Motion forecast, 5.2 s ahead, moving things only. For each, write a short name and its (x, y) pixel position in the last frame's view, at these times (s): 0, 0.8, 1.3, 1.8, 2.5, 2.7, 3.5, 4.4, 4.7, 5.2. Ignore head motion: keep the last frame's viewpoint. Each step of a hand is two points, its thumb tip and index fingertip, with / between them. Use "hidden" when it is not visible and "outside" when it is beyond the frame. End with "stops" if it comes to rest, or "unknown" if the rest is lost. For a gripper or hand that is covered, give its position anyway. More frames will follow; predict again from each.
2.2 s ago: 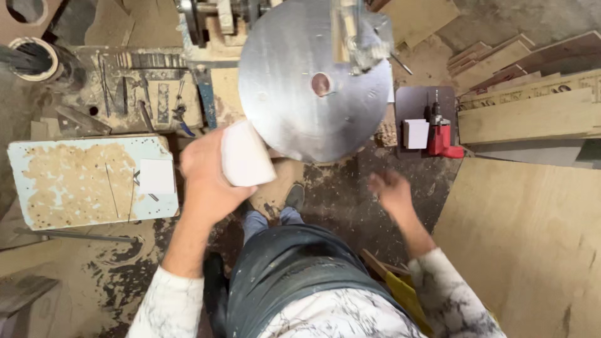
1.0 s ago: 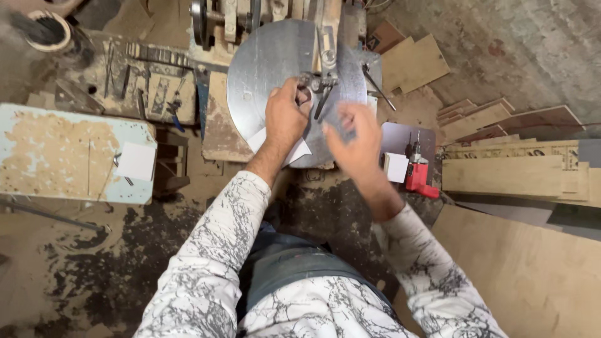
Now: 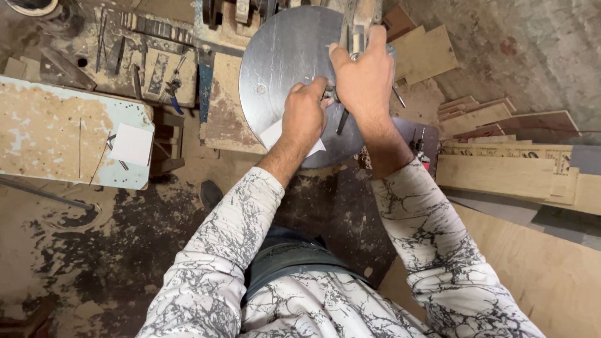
white-faced wooden block: (291, 140) (291, 140) (294, 135) (300, 131) (295, 131) (297, 132) (299, 121) (299, 119) stops
left hand: (330, 99)/(328, 86) (330, 105)/(326, 89) (305, 165)/(291, 119) (313, 164)/(313, 116) (313, 164)/(311, 114) (314, 163)/(313, 115) (310, 154)/(310, 108) (309, 152)/(311, 103) stops
right hand: (336, 47)/(361, 38) (339, 67)/(361, 63) (365, 100)/(368, 109) (354, 7)/(373, 2) (367, 131)/(379, 106) (380, 126)/(390, 115) (313, 153)/(322, 119) (312, 148)/(322, 115) (314, 146)/(323, 113) (323, 144)/(324, 120)

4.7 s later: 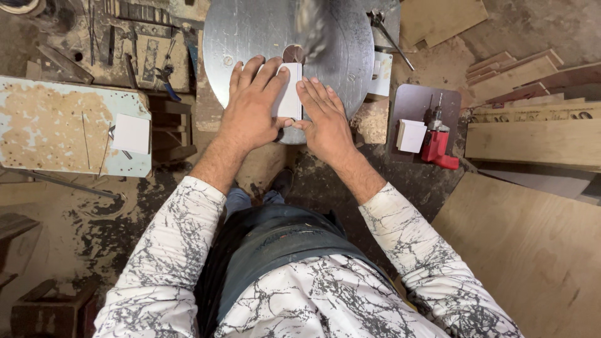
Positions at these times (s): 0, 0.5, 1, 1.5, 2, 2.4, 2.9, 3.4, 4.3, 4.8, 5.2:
white-faced wooden block: (283, 91) (286, 91) (287, 91) (285, 90) (285, 87) (286, 84) (284, 83) (285, 79) (285, 72) (284, 67) (283, 60)
left hand: (291, 125)/(286, 72) (290, 123)/(284, 71) (292, 123)/(285, 70) (287, 121)/(286, 69) (288, 117)/(285, 66) (287, 114)/(285, 63) (292, 116)/(285, 62) (293, 113)/(285, 58) (296, 104)/(285, 49) (295, 100)/(284, 45) (295, 95)/(284, 39)
right hand: (297, 122)/(300, 83) (305, 118)/(303, 91) (308, 116)/(303, 91) (301, 116)/(301, 90) (303, 113)/(302, 86) (303, 111)/(302, 83) (298, 114)/(308, 62) (299, 114)/(300, 49) (301, 103)/(301, 54) (301, 99)/(298, 43) (299, 94)/(303, 44)

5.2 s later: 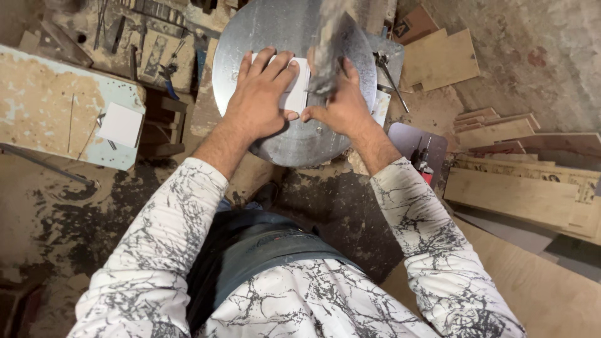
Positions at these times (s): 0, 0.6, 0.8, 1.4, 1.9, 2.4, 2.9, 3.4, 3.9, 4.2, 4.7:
white-faced wooden block: (288, 84) (288, 80) (289, 78) (291, 71) (290, 68) (289, 64) (284, 104) (179, 174) (64, 143) (52, 136) (57, 141)
left hand: (294, 120)/(294, 66) (295, 114)/(295, 60) (294, 112)/(297, 59) (296, 104)/(297, 51) (296, 103)/(298, 47) (294, 99)/(299, 44) (290, 138)/(291, 85) (190, 200)/(158, 162) (86, 149)/(34, 144) (92, 135)/(53, 122) (138, 130)/(98, 112)
right hand: (298, 118)/(309, 72) (300, 115)/(308, 59) (313, 94)/(313, 64) (309, 89)/(310, 56) (309, 83)/(312, 57) (310, 78)/(315, 44) (317, 100)/(316, 91) (324, 133)/(328, 109) (320, 132)/(328, 112) stops

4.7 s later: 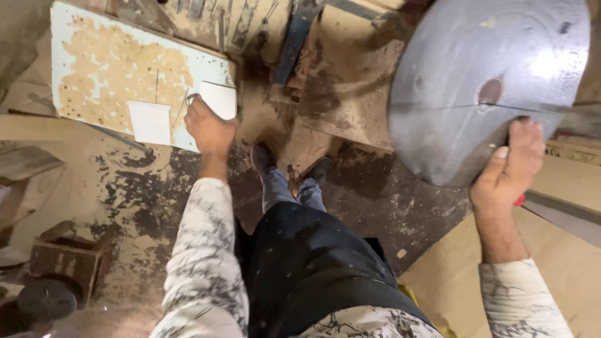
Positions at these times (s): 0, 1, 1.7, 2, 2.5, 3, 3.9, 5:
white-faced wooden block: (218, 100) (454, 168) (462, 148) (460, 141) (460, 133) (460, 132) (463, 130) (466, 123)
left hand: (238, 115)/(198, 95) (442, 187)/(429, 158) (441, 181)/(493, 128) (448, 180)/(491, 118) (447, 172)/(489, 108) (445, 170)/(489, 108) (453, 169)/(495, 107) (458, 162)/(498, 99)
right hand: (501, 148)/(514, 125) (449, 231)/(470, 206) (460, 186)/(495, 147) (457, 178)/(490, 139) (455, 171)/(491, 132) (455, 170)/(492, 132) (460, 168)/(492, 129) (458, 160)/(493, 121)

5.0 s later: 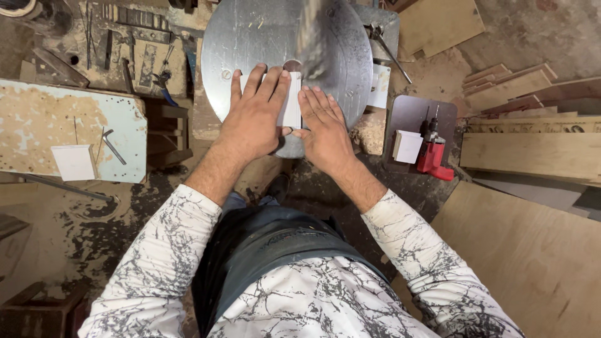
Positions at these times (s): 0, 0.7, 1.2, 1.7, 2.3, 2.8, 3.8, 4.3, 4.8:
white-faced wooden block: (284, 100) (282, 95) (283, 92) (284, 87) (283, 82) (282, 76) (281, 67) (280, 61) (281, 57)
left hand: (287, 132)/(284, 73) (286, 127)/(283, 68) (287, 124)/(284, 65) (288, 120)/(284, 60) (290, 114)/(283, 55) (290, 110)/(284, 48) (289, 99)/(284, 35) (289, 93)/(284, 30) (289, 88)/(283, 26)
right hand: (296, 132)/(301, 93) (300, 123)/(301, 73) (301, 119)/(302, 69) (300, 114)/(300, 68) (300, 108)/(302, 65) (298, 101)/(300, 53) (297, 62)/(298, 41) (297, 65)/(298, 38) (297, 54)/(301, 22)

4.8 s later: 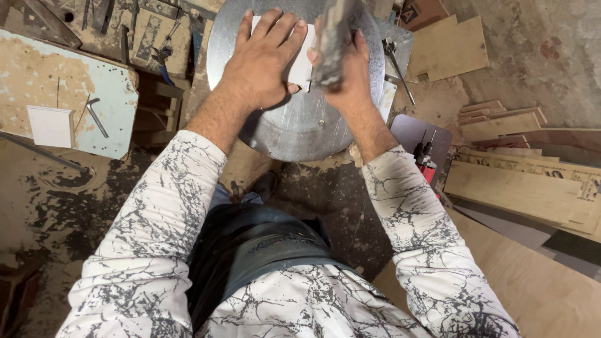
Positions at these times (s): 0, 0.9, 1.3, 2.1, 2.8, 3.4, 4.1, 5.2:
white-faced wooden block: (292, 54) (293, 55) (269, 136) (37, 129) (44, 126) stops
white-faced wooden block: (404, 164) (404, 164) (404, 164) (404, 164) (404, 164) (412, 167) (413, 158) (320, 127)
left hand: (295, 89)/(300, 23) (296, 91)/(302, 24) (271, 170)/(277, 115) (67, 135)/(5, 124) (158, 193)/(137, 183) (211, 210)/(190, 203) (242, 182)/(235, 168) (297, 110)/(294, 103)
right hand: (309, 54)/(319, 23) (313, 59)/(324, 28) (331, 112)/(336, 90) (323, 117)/(334, 96) (377, 178)/(378, 180) (385, 173)/(411, 177) (373, 185)/(402, 157) (303, 152)/(323, 105)

